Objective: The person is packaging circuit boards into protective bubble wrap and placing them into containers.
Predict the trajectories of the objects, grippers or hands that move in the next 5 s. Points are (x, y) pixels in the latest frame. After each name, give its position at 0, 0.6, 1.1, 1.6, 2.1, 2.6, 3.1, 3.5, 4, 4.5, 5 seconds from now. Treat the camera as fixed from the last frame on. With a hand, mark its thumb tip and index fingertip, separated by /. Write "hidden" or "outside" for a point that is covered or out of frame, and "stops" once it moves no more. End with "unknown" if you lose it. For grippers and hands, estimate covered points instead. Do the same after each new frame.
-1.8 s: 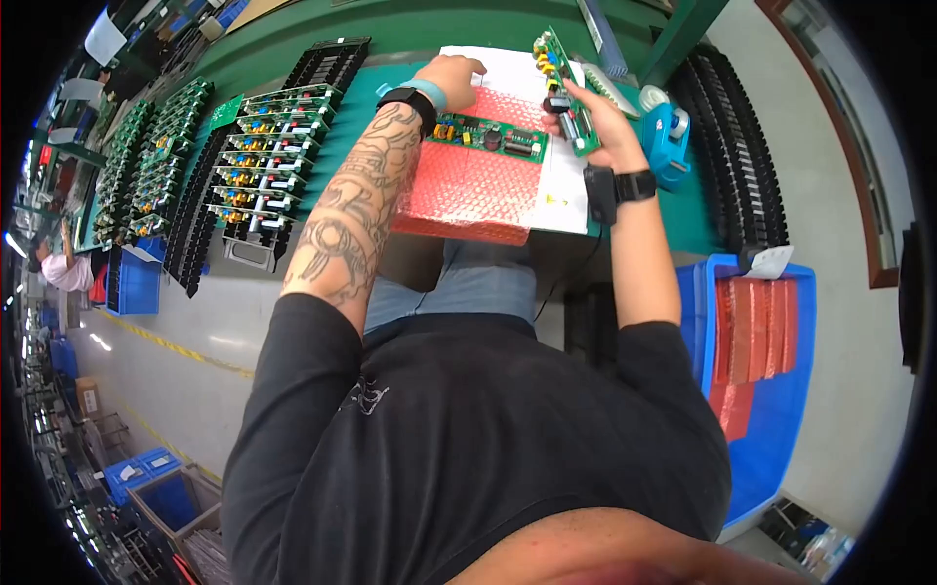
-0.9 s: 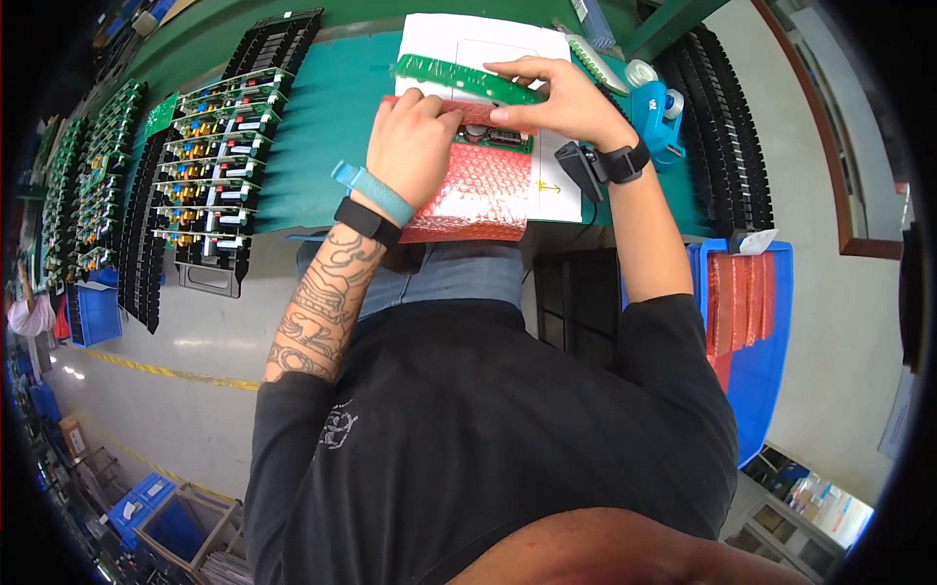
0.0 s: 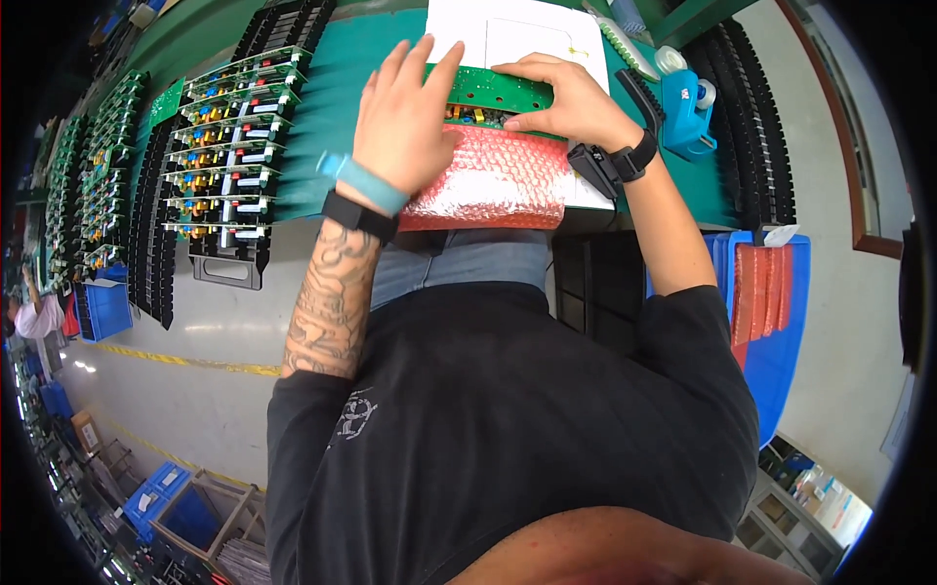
green circuit board: (488, 92) (510, 106) (500, 118) (488, 130) (483, 127) (489, 175) (487, 182) hidden hidden hidden hidden
pink bubble wrap sheet: (486, 175) (482, 181) (490, 176) (487, 170) (488, 169) (487, 167) (492, 170) (499, 157) (476, 171) (483, 162) (476, 152)
left hand: (450, 105)/(451, 50) (472, 129)/(475, 78) (469, 132)/(469, 92) (439, 95)/(427, 81) (456, 131)/(446, 106) (440, 178)/(438, 140) (448, 169)/(453, 125) (453, 159)/(466, 103) (429, 129)/(406, 87) (450, 133)/(425, 88) (417, 213)/(380, 201)
right hand: (509, 127)/(496, 73) (523, 119)/(525, 91) (524, 131)/(530, 92) (519, 144)/(528, 108) (515, 140)/(520, 104) (542, 174)/(536, 144) (547, 172)/(530, 140) (535, 157)/(524, 112) (523, 163)/(534, 125) (530, 153)/(548, 116) (526, 139)/(533, 110)

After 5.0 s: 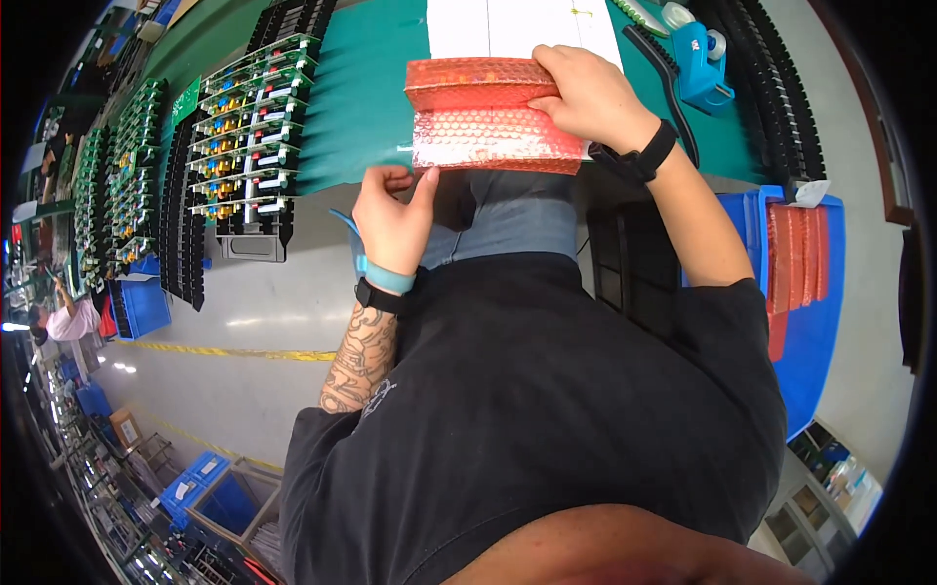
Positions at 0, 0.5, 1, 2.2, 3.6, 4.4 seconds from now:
pink bubble wrap sheet: (490, 114) (535, 127) (535, 112) (541, 96) (541, 89) (544, 96)
green utility knife: (641, 16) (641, 16) (641, 16) hidden hidden outside
left hand: (438, 178)/(401, 170) (510, 200)/(508, 177) (483, 200)/(459, 168) (523, 66)/(481, 18) (531, 133)/(545, 93) (484, 58)/(497, 23)
right hand: (540, 98)/(542, 69) (578, 75)/(577, 44) (573, 68)/(570, 35) (583, 69)/(589, 30) (576, 58)/(556, 20) (637, 1)/outside

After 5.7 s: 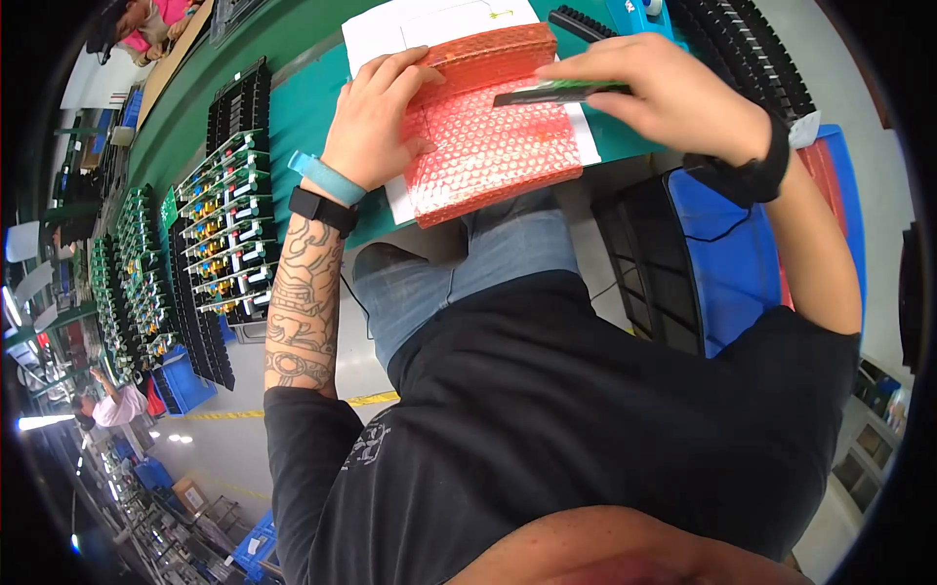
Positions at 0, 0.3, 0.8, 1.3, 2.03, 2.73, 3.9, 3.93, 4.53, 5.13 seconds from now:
pink bubble wrap sheet: (490, 124) (485, 142) (484, 149) (479, 151) (487, 117) (476, 69) (480, 56) (479, 56) (465, 76) (478, 73)
green utility knife: (564, 92) (437, 108) (429, 108) (515, 93) (608, 89) hidden hidden hidden (565, 3) (565, 3)
left hand: (419, 134)/(438, 79) (422, 138)/(440, 73) (422, 144)/(437, 72) (424, 146)/(435, 69) (419, 143)/(430, 70) (426, 145)/(435, 69) (452, 80)/(447, 68) (450, 80)/(446, 69) (428, 84)/(422, 84) (451, 81)/(422, 88)
right hand: (587, 96)/(553, 61) (465, 106)/(453, 95) (458, 108)/(453, 105) (453, 111)/(450, 107) (646, 85)/(606, 69) (522, 28)/outside (481, 55)/(446, 33) (482, 56)/(450, 37) (494, 76)/(480, 58) (605, 6)/(608, 6)

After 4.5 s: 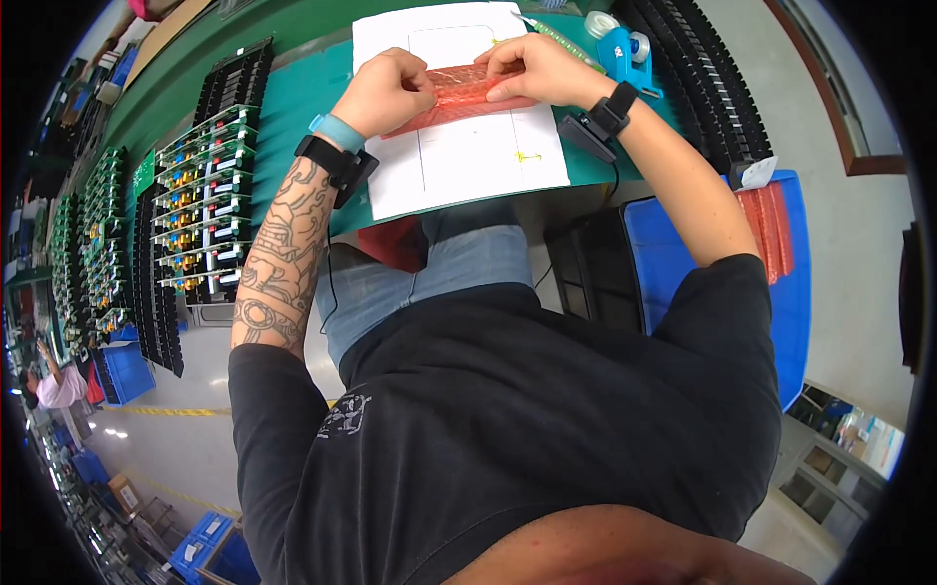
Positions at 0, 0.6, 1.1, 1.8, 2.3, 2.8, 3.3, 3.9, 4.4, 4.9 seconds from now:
pink bubble wrap sheet: (461, 94) (472, 93) (478, 91) (482, 88) (481, 88) (482, 90) (497, 88) (500, 88) (462, 95) (463, 104)
left hand: (426, 95)/(419, 94) (446, 96)/(419, 98) (453, 92)/(424, 97) (459, 91)/(428, 99) (457, 92)/(426, 99) (457, 94)/(427, 99) (458, 92)/(445, 93) (478, 96)/(456, 88) (455, 90)/(431, 98) (450, 92)/(430, 95)
right hand: (487, 98)/(478, 80) (599, 52)/(601, 52) (640, 64)/(645, 81) (655, 63)/(662, 74) (665, 78)/(675, 95) (662, 102)/(667, 124) (665, 102)/(651, 98) (671, 111)/(665, 119) (502, 110)/(537, 100) (465, 94)/(472, 75)

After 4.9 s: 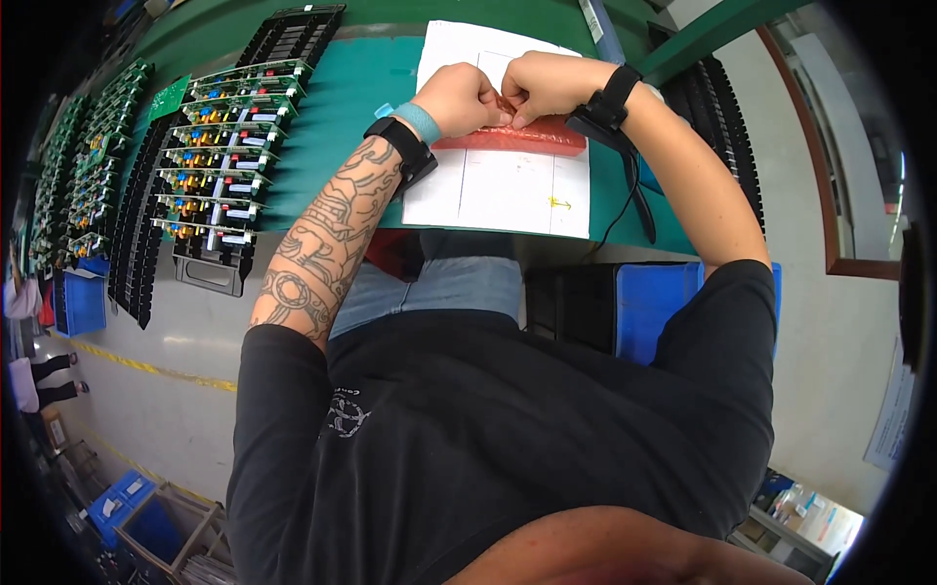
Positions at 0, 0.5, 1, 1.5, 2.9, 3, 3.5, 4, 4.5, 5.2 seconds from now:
pink bubble wrap sheet: (512, 135) (512, 132) (526, 127) (530, 126) (780, 292) (776, 346) (670, 329) (659, 316) (656, 319) hidden
left hand: (503, 119)/(483, 116) (505, 118)/(484, 114) (508, 140)/(497, 98) (517, 134)/(498, 99) (549, 114)/(558, 54) (515, 121)/(519, 78) (454, 175)/(449, 154) (449, 181)/(443, 162) (455, 182)/(447, 162) (398, 305)/(392, 304)
right hand: (518, 126)/(530, 110) (520, 124)/(531, 101) (516, 122)/(535, 102) (516, 107)/(532, 99) (801, 333)/(792, 308) (788, 375)/(781, 354) (684, 362)/(670, 349) (677, 348)/(670, 334) (676, 353)/(665, 343) (692, 354)/(670, 342)

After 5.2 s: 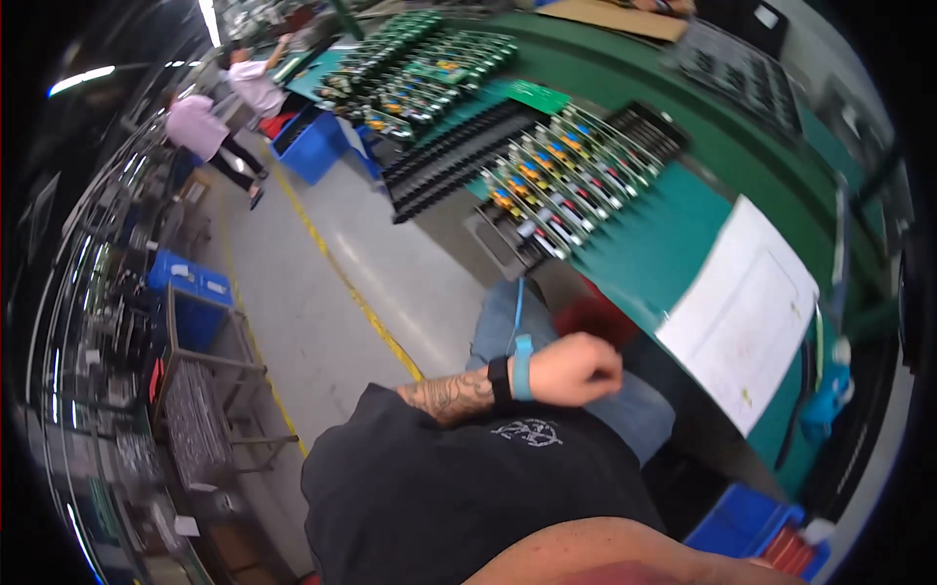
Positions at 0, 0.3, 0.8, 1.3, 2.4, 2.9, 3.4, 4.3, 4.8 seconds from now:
green circuit board: hidden hidden hidden hidden (317, 70) (317, 70) (323, 75) (309, 79) (278, 111)
left hand: (613, 385)/(609, 381) (486, 332)/(488, 334) (333, 303)/(334, 305) (290, 301)/(287, 304) (296, 159)/(299, 160) (317, 152)/(319, 154) (306, 166)/(307, 164) (312, 152)/(314, 155) (337, 166)/(339, 170)
right hand: (742, 567)/(735, 550) (681, 384)/(664, 374) (628, 330)/(625, 340) (409, 234)/(424, 247) (296, 92)/(307, 100) (307, 67)/(314, 65) (331, 75)/(334, 64) (315, 81)/(319, 78) (252, 131)/(268, 130)

